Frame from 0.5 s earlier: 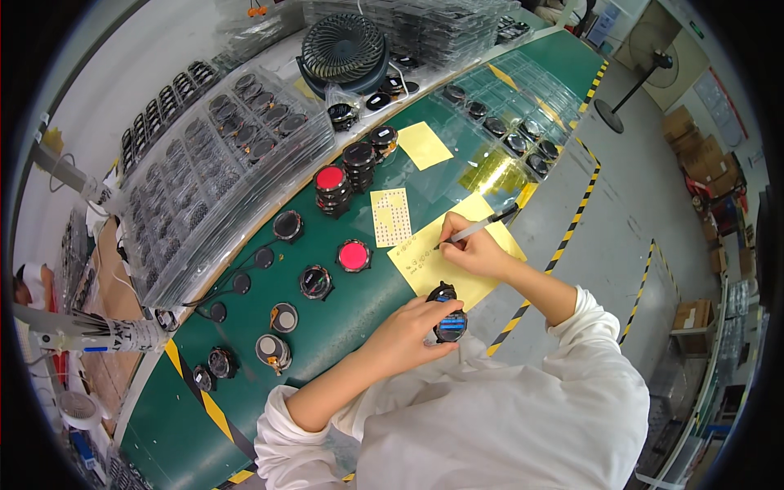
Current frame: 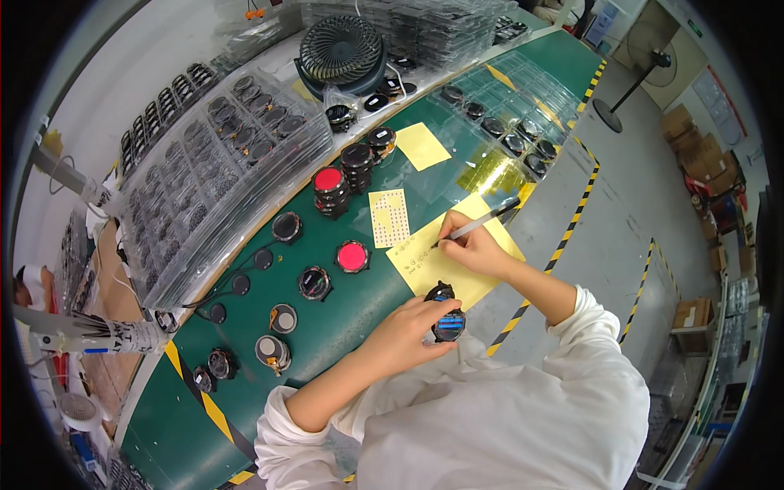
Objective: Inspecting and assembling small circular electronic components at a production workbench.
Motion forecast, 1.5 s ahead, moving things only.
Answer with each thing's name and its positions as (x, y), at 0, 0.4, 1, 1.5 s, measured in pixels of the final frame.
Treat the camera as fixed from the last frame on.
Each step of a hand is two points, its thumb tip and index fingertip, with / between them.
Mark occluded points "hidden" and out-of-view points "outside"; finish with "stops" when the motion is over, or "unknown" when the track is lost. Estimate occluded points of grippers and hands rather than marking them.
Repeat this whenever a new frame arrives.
round black smartwatch with blue screen: (448, 325) (449, 324) (444, 315) (308, 267)
grey pen with black cap: (477, 223) (476, 220) (497, 296) (489, 317)
left hand: (450, 345)/(458, 304) (450, 345)/(458, 303) (449, 340)/(454, 294) (344, 302)/(302, 225)
right hand: (442, 245)/(446, 240) (442, 243)/(445, 239) (472, 301)/(468, 274) (477, 300)/(465, 295)

